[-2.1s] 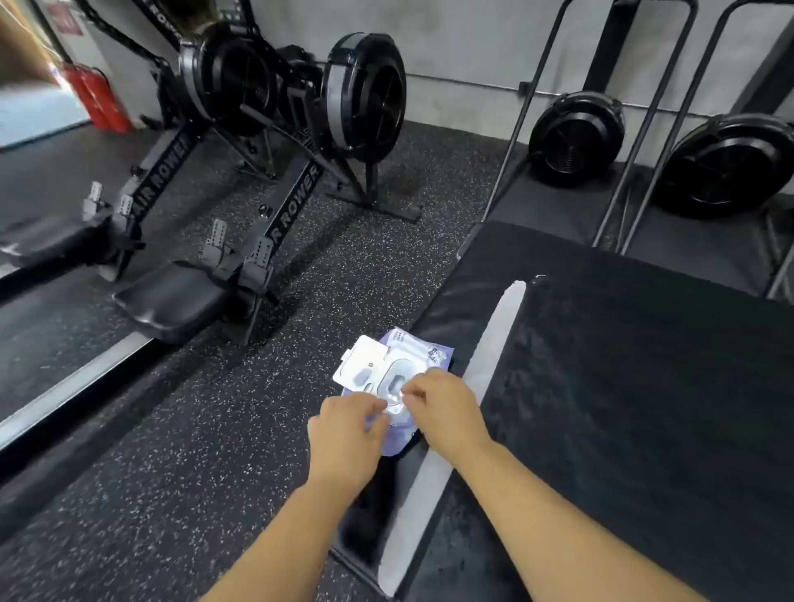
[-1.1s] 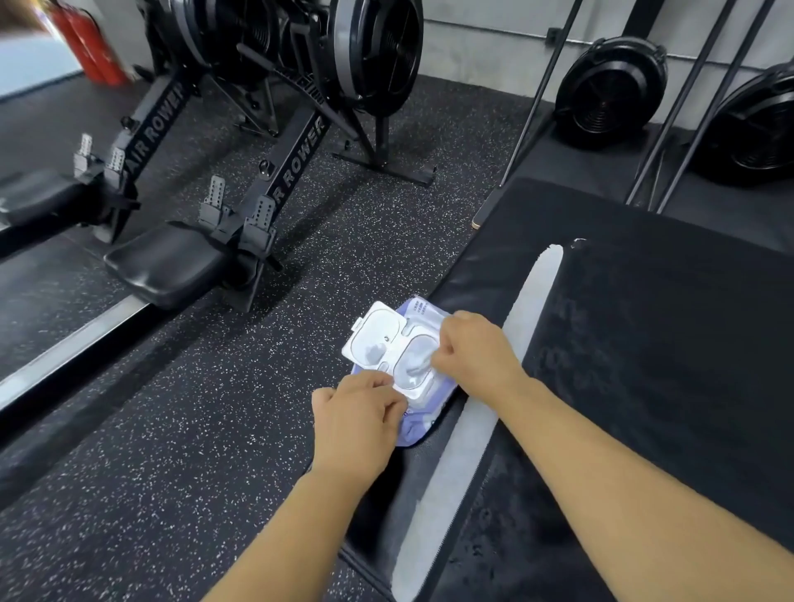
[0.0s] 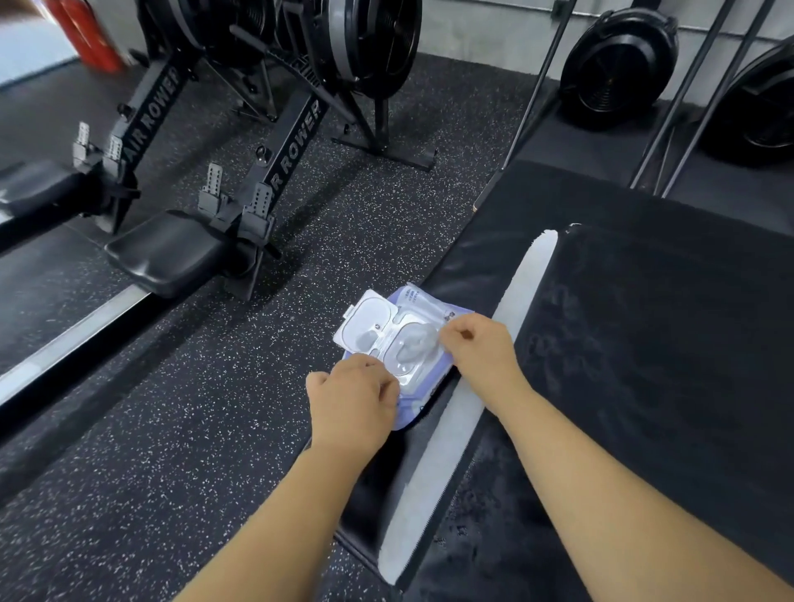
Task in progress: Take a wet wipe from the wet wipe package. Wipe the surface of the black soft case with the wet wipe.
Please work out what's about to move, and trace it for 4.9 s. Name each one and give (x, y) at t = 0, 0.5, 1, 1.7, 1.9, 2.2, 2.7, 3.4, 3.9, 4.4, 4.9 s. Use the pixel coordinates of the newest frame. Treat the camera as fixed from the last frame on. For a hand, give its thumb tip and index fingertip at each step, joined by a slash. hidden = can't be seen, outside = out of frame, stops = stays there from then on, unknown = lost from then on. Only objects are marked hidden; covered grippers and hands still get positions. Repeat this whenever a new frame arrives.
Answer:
white wet wipe: (422, 341) (431, 339) (436, 333) (418, 334) (433, 326) (465, 320) (583, 435) (635, 494) outside outside outside
left hand: (383, 378)/(387, 398) (409, 365)/(403, 342) (424, 349)/(415, 362) (414, 348)/(407, 358) (419, 335)/(405, 350) (414, 317)/(403, 327) (565, 345)/(555, 365) (619, 497)/(530, 417) (598, 598)/(623, 572) outside outside
right hand: (446, 332)/(440, 338) (455, 312)/(452, 327) (463, 310)/(461, 310) (429, 314)/(418, 325) (456, 286)/(440, 294) (500, 265)/(518, 293) (644, 382)/(625, 405) (719, 461)/(698, 455) outside/(724, 570) outside outside

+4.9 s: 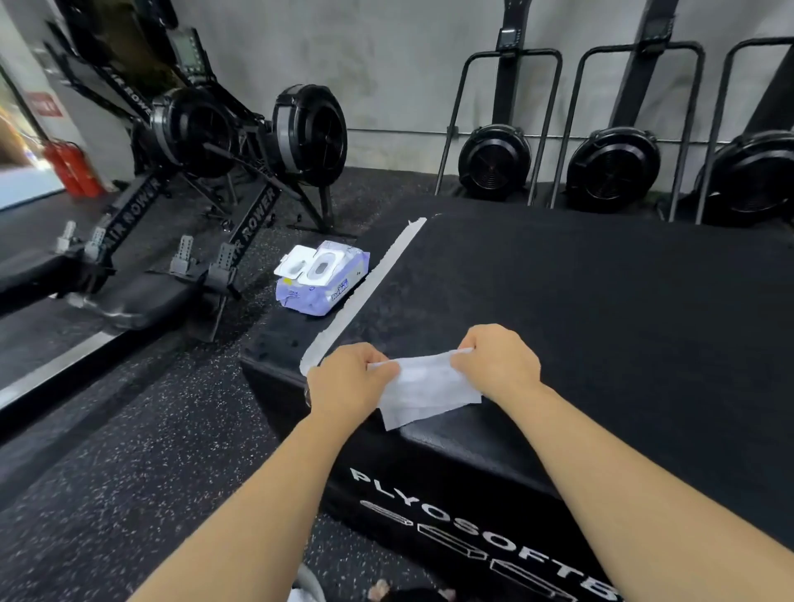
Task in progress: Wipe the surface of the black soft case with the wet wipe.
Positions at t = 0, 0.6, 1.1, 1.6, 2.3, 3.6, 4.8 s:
white wet wipe: (427, 386) (415, 366) (354, 363) (366, 358) (443, 402) (388, 330) (403, 311)
left hand: (391, 362)/(385, 375) (323, 370)/(337, 361) (292, 403)/(306, 363) (286, 410)/(302, 369) (317, 395)/(335, 364) (381, 401)/(361, 359) (382, 404)/(358, 364)
right hand: (473, 360)/(460, 364) (374, 371)/(402, 344) (330, 384)/(339, 345) (344, 376)/(355, 339) (419, 420)/(431, 377) (360, 344)/(380, 313) (378, 326)/(388, 297)

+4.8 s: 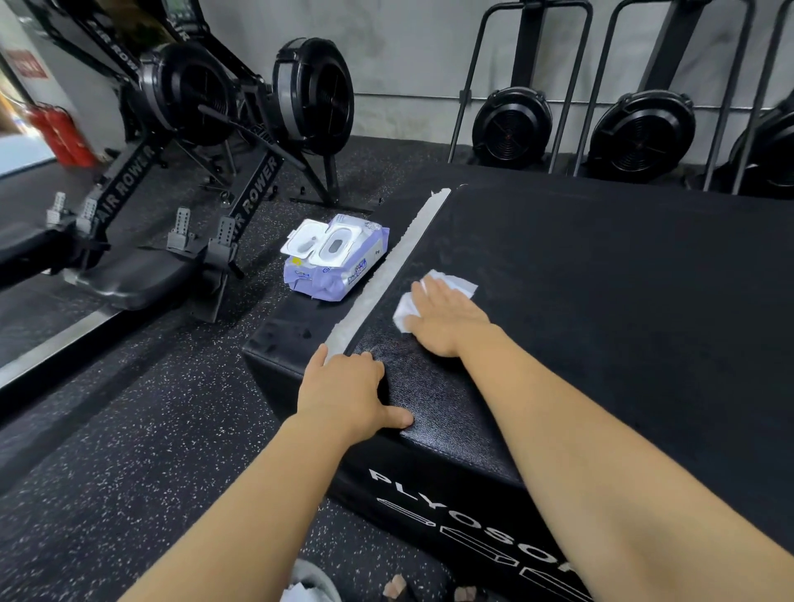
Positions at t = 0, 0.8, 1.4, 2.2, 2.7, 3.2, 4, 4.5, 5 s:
white wet wipe: (433, 298) (466, 356) (506, 398) (445, 397) (409, 302) (402, 313) (435, 250) (424, 287) (448, 233)
left hand: (415, 411)/(382, 361) (410, 406)/(378, 360) (369, 425)/(397, 381) (349, 390)/(375, 354) (343, 347)/(367, 325) (375, 338)/(380, 337) (400, 306)/(401, 307) (401, 314)/(406, 321) (417, 278)/(424, 277)
right hand: (405, 316)/(415, 280) (443, 375)/(449, 329) (467, 415)/(495, 365) (413, 419)/(424, 364) (392, 319)/(389, 284) (378, 341)/(378, 305) (419, 265)/(413, 249) (416, 314)/(400, 287) (437, 245)/(430, 230)

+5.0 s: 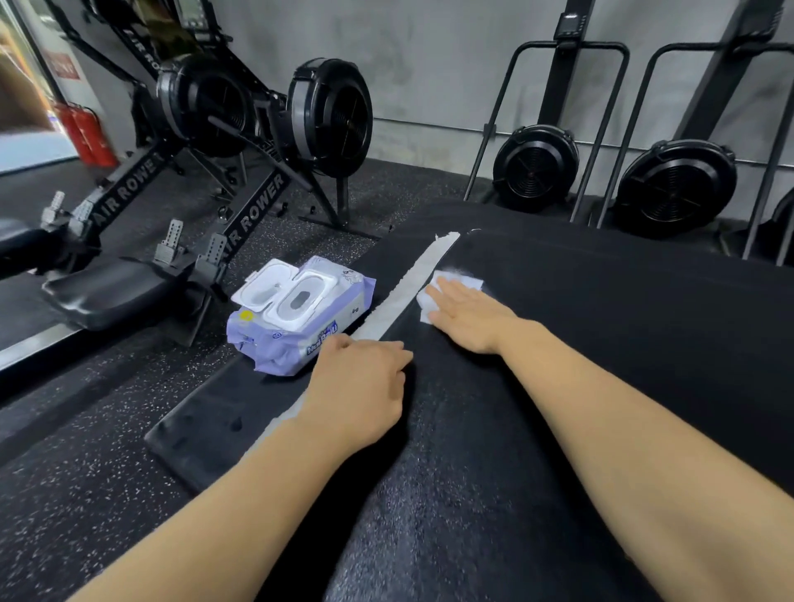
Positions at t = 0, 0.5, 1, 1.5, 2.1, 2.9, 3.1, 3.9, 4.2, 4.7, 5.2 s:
white wet wipe: (448, 293) (434, 323) (457, 276) (450, 311) (477, 254) (484, 236) (483, 235) (500, 241) (540, 251) (497, 245) (559, 261)
left hand: (396, 362)/(407, 358) (419, 364)/(412, 363) (422, 375)/(420, 335) (435, 349)/(430, 334) (468, 324)/(456, 269) (467, 331)/(456, 275) (467, 331)/(456, 275) (463, 338)/(462, 273) stops
right hand: (432, 309)/(427, 286) (423, 352)/(411, 315) (444, 293)/(436, 268) (442, 336)/(431, 299) (467, 267)/(461, 244) (471, 247)/(467, 236) (472, 246)/(468, 238) (491, 254)/(487, 234) (525, 266)/(530, 246) (487, 260)/(488, 233) (544, 278)/(539, 264)

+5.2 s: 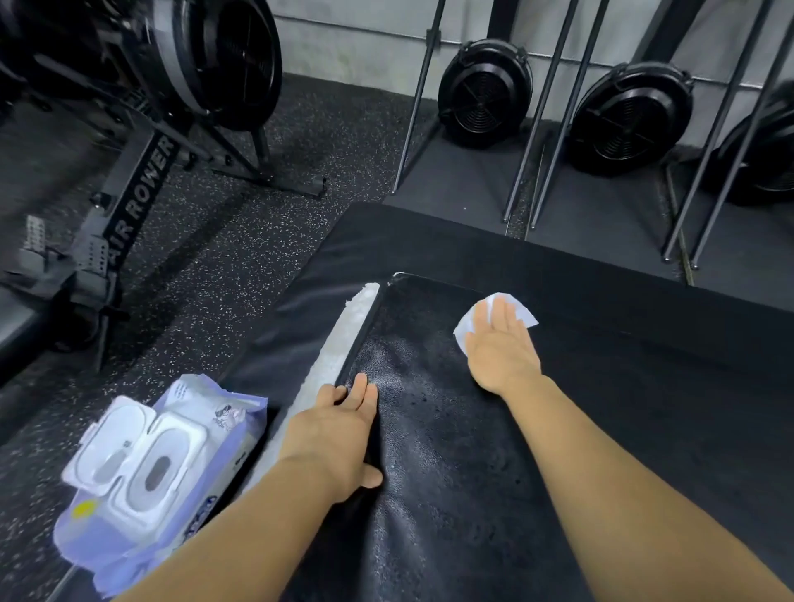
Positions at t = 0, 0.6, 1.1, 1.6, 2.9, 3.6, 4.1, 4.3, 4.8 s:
white wet wipe: (494, 320) (480, 324) (393, 407) (508, 358) (424, 454) (474, 461) (366, 556) (342, 581) (467, 448)
left hand: (382, 465)/(380, 371) (382, 465)/(380, 369) (362, 486)/(366, 426) (356, 529)/(354, 438) (347, 543)/(343, 465) outside/(310, 543) outside/(308, 550) outside/(313, 560) outside/(308, 536)
right hand: (476, 346)/(472, 317) (469, 349)/(457, 317) (375, 450)/(366, 399) (488, 378)/(490, 339) (401, 483)/(408, 422) (448, 489)/(444, 434) (341, 600)/(341, 520) outside/(314, 541) (444, 470)/(453, 418)

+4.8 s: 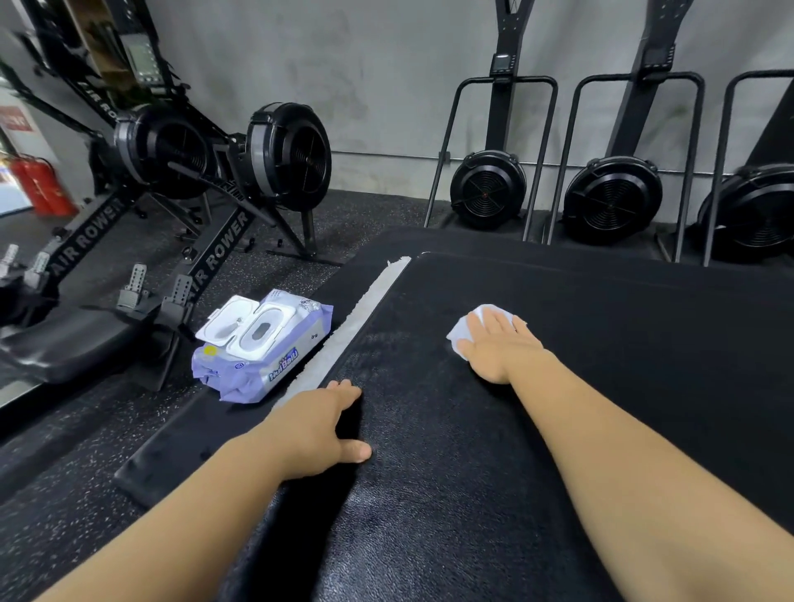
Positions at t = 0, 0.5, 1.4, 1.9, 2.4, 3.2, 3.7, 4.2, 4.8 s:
white wet wipe: (483, 329) (373, 422) (366, 461) (447, 434) (350, 496) (367, 535) outside outside outside
left hand: (369, 445)/(365, 374) (331, 485)/(323, 415) (305, 545)/(309, 446) (290, 547)/(308, 450) (231, 546)/(267, 497) (207, 572)/(266, 496) (277, 556)/(259, 551) (301, 588)/(261, 523) (306, 588)/(265, 528)
right hand: (466, 338)/(471, 316) (345, 453)/(359, 395) (334, 500)/(358, 428) (424, 456)/(429, 402) (297, 535)/(348, 463) (310, 559)/(367, 489) outside/(427, 575) outside/(468, 569) outside/(525, 562)

